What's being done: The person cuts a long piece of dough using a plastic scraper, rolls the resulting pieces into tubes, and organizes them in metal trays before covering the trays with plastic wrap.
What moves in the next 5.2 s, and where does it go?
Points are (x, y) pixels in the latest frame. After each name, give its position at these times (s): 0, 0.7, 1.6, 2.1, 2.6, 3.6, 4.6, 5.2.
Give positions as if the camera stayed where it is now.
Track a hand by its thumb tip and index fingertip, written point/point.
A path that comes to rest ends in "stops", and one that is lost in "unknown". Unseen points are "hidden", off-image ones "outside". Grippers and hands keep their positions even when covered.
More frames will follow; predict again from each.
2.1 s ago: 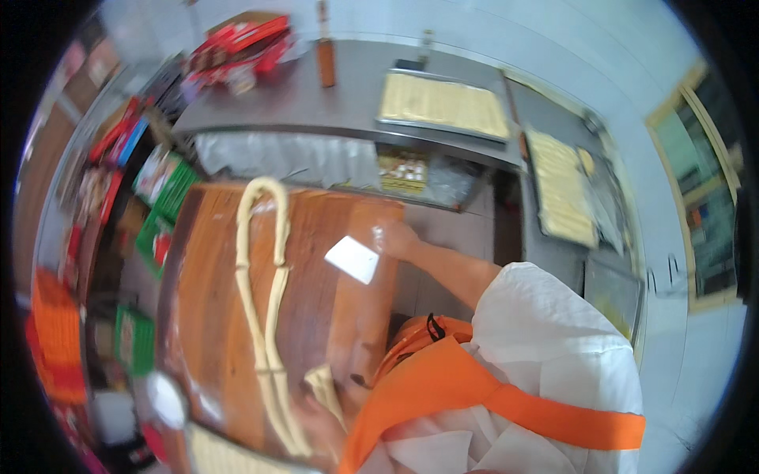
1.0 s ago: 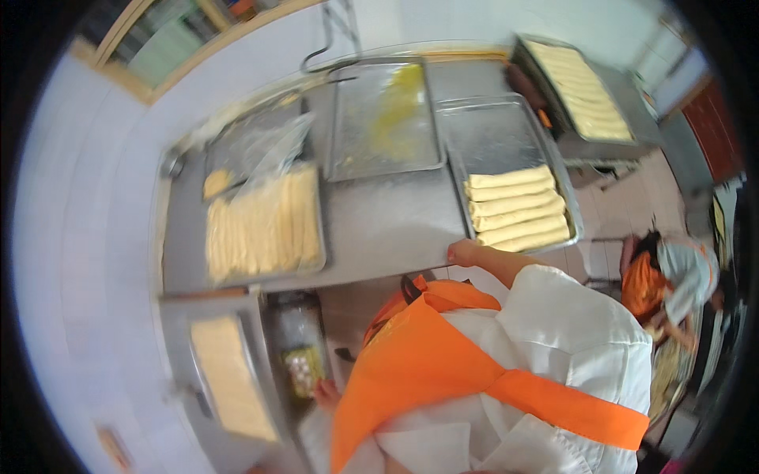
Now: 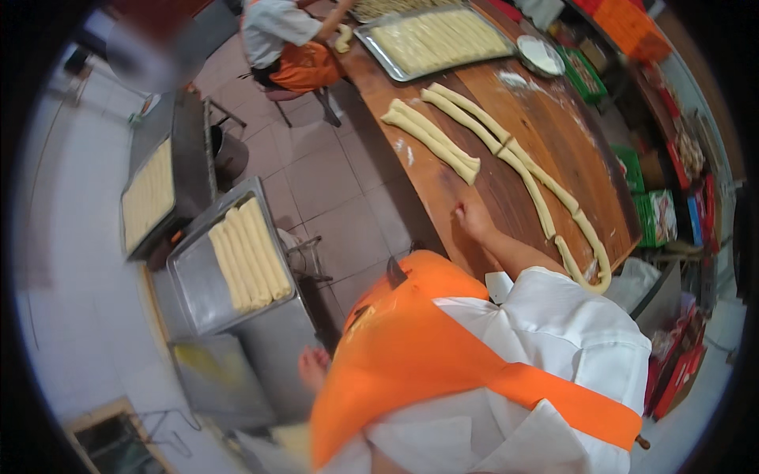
pair of dough tubes: (432, 140) (431, 131) (429, 129) (398, 128) (221, 214) (209, 262) hidden hidden
left hand: (305, 346)/(310, 346) (368, 140)/(361, 133) (405, 127)/(398, 116) (384, 147)/(381, 142) (235, 256)/(237, 251) (250, 291)/(231, 299) (422, 99)/(416, 95) (447, 103)/(434, 102)
right hand: (457, 210)/(458, 207) (462, 183)/(479, 167) (463, 161)/(470, 161) (450, 122)/(448, 117) (234, 166)/(230, 164) (221, 228)/(212, 231) (490, 152)/(508, 132) (490, 153)/(499, 144)

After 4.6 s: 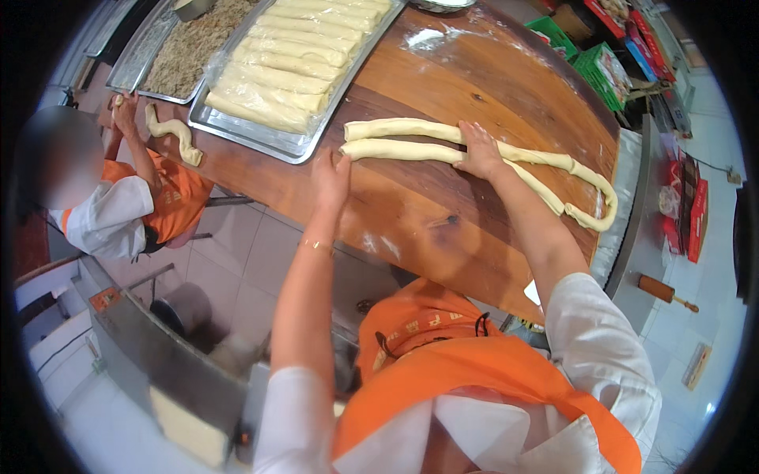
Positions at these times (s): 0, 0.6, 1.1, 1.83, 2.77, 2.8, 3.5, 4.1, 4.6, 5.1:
pair of dough tubes: (407, 139) (409, 143) (425, 145) (417, 142) (299, 440) (300, 440) (302, 442) (297, 437) stops
pair of dough tubes: (536, 172) (536, 172) (536, 172) (536, 172) (536, 172) (536, 172) (536, 172) (536, 172) (536, 172) (521, 167)
left hand: (346, 157)/(332, 154) (375, 136)/(358, 144) (395, 124)/(376, 116) (385, 136)/(376, 134) (327, 456)/(326, 453) (327, 457)/(327, 455) (326, 447)/(319, 458) (332, 432)/(324, 439) (293, 393)/(278, 398) (454, 189)/(449, 164)
right hand: (459, 163)/(465, 125) (463, 168)/(466, 150) (456, 171)/(465, 151) (455, 164)/(457, 146) (268, 421)/(264, 420) (269, 423)/(266, 423) (274, 431)/(274, 437) (306, 419)/(299, 429) (426, 252)/(416, 237) (567, 185)/(571, 168)

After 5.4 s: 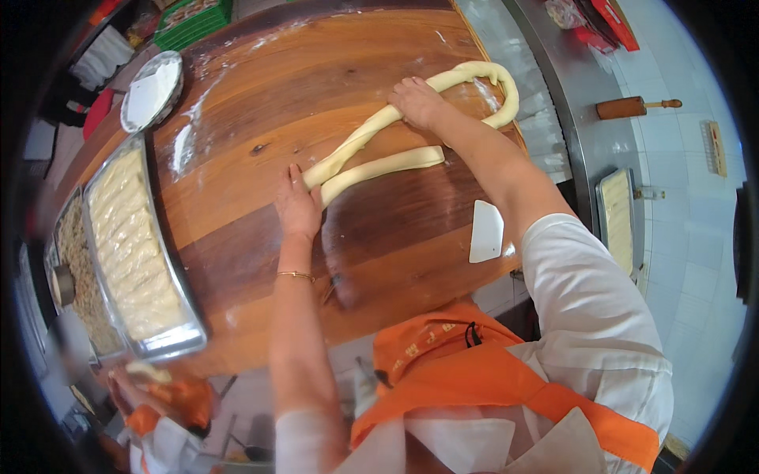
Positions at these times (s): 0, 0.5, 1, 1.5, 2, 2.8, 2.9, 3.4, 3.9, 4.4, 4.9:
pair of dough tubes: (365, 154) (376, 158) (386, 155) (335, 354) outside outside outside outside outside hidden hidden
left hand: (315, 188)/(294, 167) (339, 199)/(318, 184) (346, 162)/(331, 163) (335, 385)/(323, 383) (428, 466)/(428, 466) (438, 462)/(439, 470) (432, 461)/(436, 470) (437, 460)/(439, 472) (387, 433)/(375, 438) (351, 417)/(337, 411) (366, 373)/(361, 361)
right hand: (412, 111)/(394, 100) (429, 160)/(428, 140) (436, 157)/(431, 133) (357, 276)/(336, 268) (361, 470)/(356, 471) outside outside (398, 458)/(390, 470) (385, 335)/(360, 330) (460, 275)/(451, 260) (496, 304)/(491, 289)

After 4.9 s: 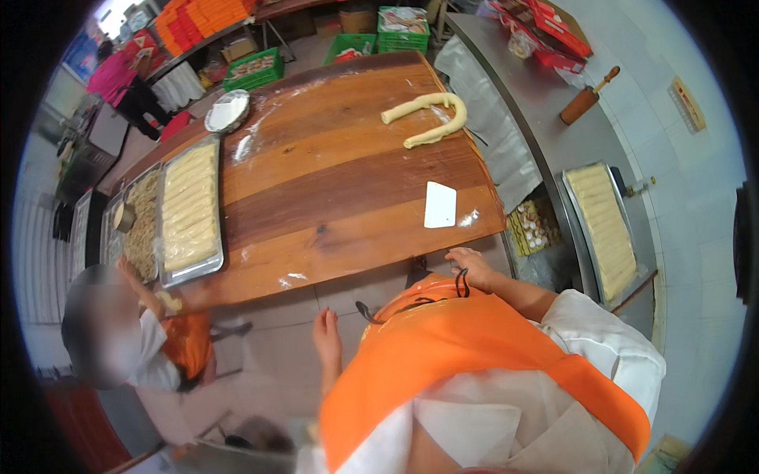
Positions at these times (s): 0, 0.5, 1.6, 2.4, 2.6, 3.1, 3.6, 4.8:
long dough rope: (457, 105) (457, 105) (384, 136) (318, 192) (322, 186) (326, 180) (319, 202) (343, 247)
left hand: (328, 314)/(329, 309) (392, 173)/(377, 157) (333, 169)/(326, 163) (307, 218)/(292, 203) (307, 216)/(296, 203) (314, 214)/(298, 196) (317, 239)/(299, 222) (290, 297)/(289, 279)
right hand: (454, 271)/(447, 256) (459, 211)/(460, 207) (438, 126)/(434, 117) (383, 150)/(377, 139) (383, 149)/(378, 141) (388, 140)/(375, 133) (344, 216)/(321, 200) (364, 240)/(351, 239)

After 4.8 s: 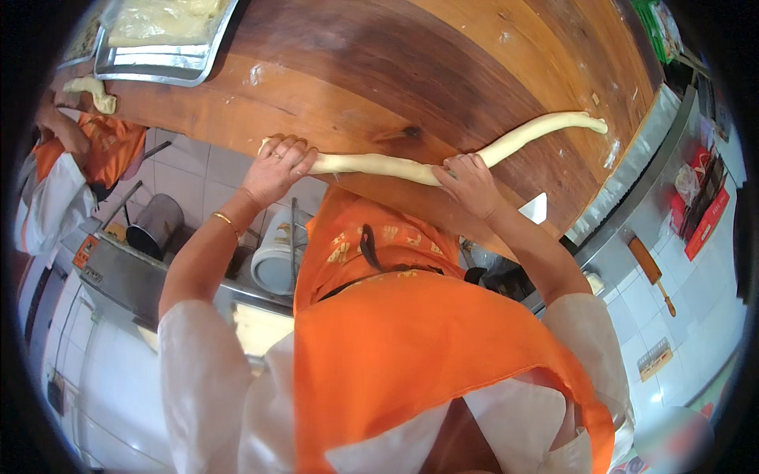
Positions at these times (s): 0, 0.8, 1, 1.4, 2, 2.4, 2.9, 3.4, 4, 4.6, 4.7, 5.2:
long dough rope: (421, 173) (419, 128) (426, 128) (458, 121) (465, 118) (459, 116) (442, 115) (436, 120) (489, 133) (533, 134) (533, 133) (372, 149)
white plastic scraper: (535, 210) (535, 210) (535, 210) (535, 210) (522, 213) (519, 209) (493, 142) (477, 101) (531, 209) (536, 205) stops
left hand: (298, 169)/(315, 149) (346, 139)/(354, 103) (383, 133)/(390, 105) (415, 132)/(426, 106) (372, 126)/(377, 97) (329, 126)/(332, 93) (301, 128)/(299, 93) (287, 132)/(277, 93) (467, 145)/(485, 111) (498, 143)/(490, 125) (498, 140)/(491, 127) (274, 139)/(265, 132)
right hand: (447, 182)/(437, 169) (504, 146)/(508, 124) (532, 142)/(537, 123) (570, 148)/(573, 134) (510, 215)/(532, 218) (523, 202)/(526, 214) (481, 145)/(485, 147) (471, 105)/(472, 110) (539, 191)/(552, 185) (572, 157)/(577, 150) (566, 160)/(569, 154) (461, 168)/(464, 152)

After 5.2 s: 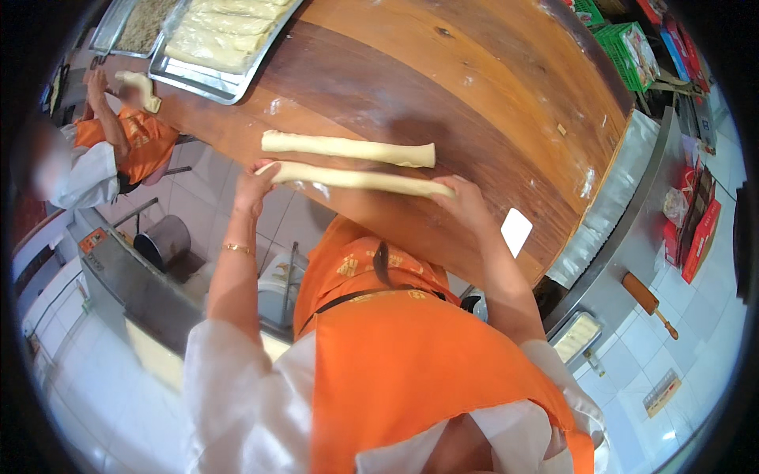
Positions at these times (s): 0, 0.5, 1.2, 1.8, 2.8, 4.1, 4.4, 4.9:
long dough rope: (358, 179) (345, 158) (342, 159) (344, 159) (259, 366) (251, 392) stops
left hand: (281, 164)/(275, 159) (284, 148)/(273, 141) (289, 163)/(282, 152) (294, 167)/(290, 151) (278, 384)/(274, 384) (272, 385)/(272, 397) (273, 373)/(272, 385) (310, 369)/(312, 366)
right hand: (435, 197)/(437, 184) (421, 160)/(439, 151) (412, 180)/(416, 166) (410, 175)/(417, 155) (229, 330)/(223, 325) (234, 371)/(230, 380) (245, 356)/(237, 366) (250, 336)/(247, 349)

